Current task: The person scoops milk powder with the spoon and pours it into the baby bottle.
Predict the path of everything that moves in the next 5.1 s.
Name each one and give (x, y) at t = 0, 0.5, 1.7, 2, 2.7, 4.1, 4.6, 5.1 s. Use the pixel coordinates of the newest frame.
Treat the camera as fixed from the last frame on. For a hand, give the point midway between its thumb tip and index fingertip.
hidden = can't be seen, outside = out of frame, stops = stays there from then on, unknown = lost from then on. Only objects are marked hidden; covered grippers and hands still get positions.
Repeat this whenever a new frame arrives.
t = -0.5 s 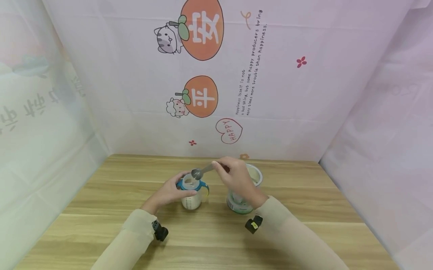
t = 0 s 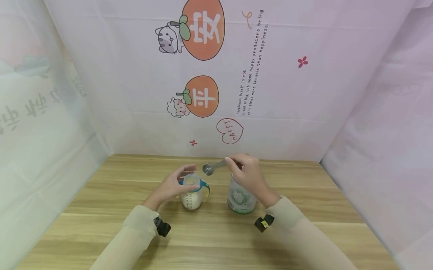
metal measuring spoon: (216, 166) (229, 163) (256, 167) (256, 171) (252, 175) (249, 181) (248, 181) (251, 176)
left hand: (201, 176) (203, 170) (233, 168) (240, 173) (250, 179) stops
right hand: (230, 162) (244, 159) (269, 162) (266, 167) (259, 170) (250, 180) (251, 180) (258, 167)

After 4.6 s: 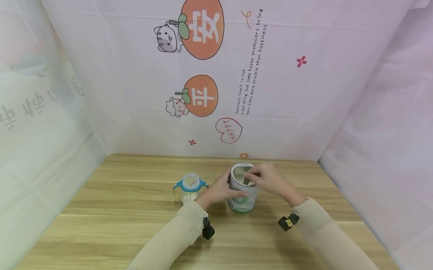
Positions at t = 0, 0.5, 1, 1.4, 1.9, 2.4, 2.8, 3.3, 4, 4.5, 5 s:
metal measuring spoon: (248, 180) (250, 175) (251, 174) (253, 171) (254, 172) (254, 170) (254, 169) (255, 168) (251, 165) (244, 163) (233, 163)
left hand: (250, 179) (250, 179) (249, 179) (249, 179) (249, 178) (248, 178) (248, 178) (248, 176) (242, 171) (237, 170) (226, 166)
right hand: (250, 179) (258, 166) (262, 163) (264, 162) (265, 163) (266, 162) (267, 161) (267, 160) (264, 157) (258, 156) (246, 155)

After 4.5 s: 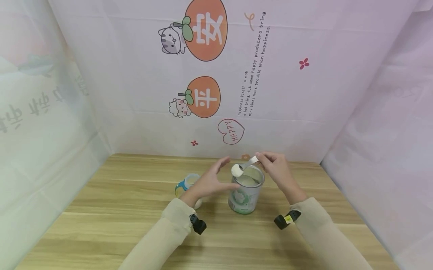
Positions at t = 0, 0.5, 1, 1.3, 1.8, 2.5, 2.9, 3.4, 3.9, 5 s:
metal measuring spoon: (246, 164) (235, 164) (222, 164) (216, 165) (208, 166) (202, 170) (199, 175) (198, 179) stops
left hand: (239, 170) (228, 167) (211, 165) (202, 172) (201, 182) stops
right hand: (260, 157) (248, 156) (235, 156) (229, 157) (221, 159) (213, 163) (209, 168) (205, 176) (204, 181) (203, 184)

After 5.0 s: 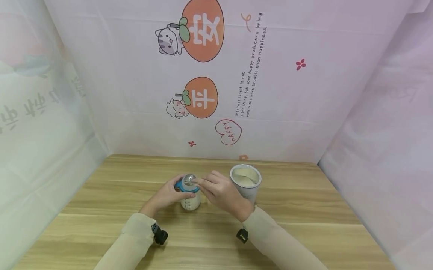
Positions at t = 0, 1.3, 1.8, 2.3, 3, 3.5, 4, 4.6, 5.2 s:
metal measuring spoon: (195, 181) (203, 170) (206, 169) (214, 167) (227, 166) (240, 165) (252, 166) (254, 173) (252, 175)
left hand: (196, 184) (197, 184) (197, 184) (198, 181) (206, 172) (216, 167) (230, 171) (238, 177) (247, 180)
right hand: (200, 184) (216, 164) (220, 162) (228, 161) (241, 159) (255, 158) (267, 160) (265, 167) (258, 171)

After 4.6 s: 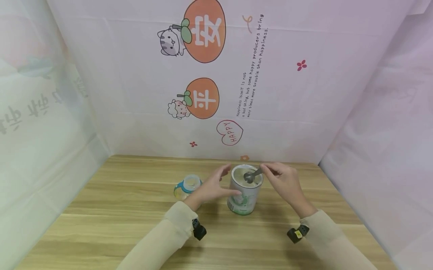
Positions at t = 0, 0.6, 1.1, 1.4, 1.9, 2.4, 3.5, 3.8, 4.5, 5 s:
metal measuring spoon: (256, 173) (253, 175) (252, 177) (249, 180) (249, 183) (250, 180) (252, 174) (253, 174) stops
left hand: (239, 177) (249, 180) stops
right hand: (266, 167) (260, 171) (257, 174) (256, 179) (252, 182) (254, 174) (263, 164) (264, 165) (267, 164) (267, 164)

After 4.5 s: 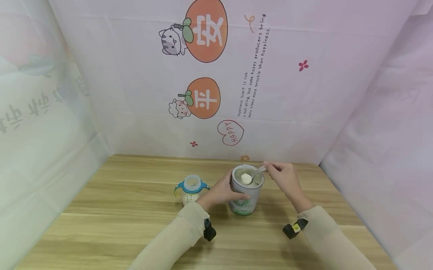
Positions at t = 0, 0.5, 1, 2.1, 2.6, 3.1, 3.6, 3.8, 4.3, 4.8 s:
metal measuring spoon: (256, 173) (256, 172) (256, 171) (247, 165) (234, 163) (219, 165) (209, 167) (206, 168) (202, 170) (198, 173)
left hand: (250, 181) (251, 181) (249, 178) (236, 167) (225, 165) (212, 167) (201, 174) (198, 178) (198, 184) (198, 184)
right hand: (268, 164) (268, 164) (270, 162) (260, 155) (247, 154) (231, 156) (222, 157) (218, 157) (212, 160) (207, 165)

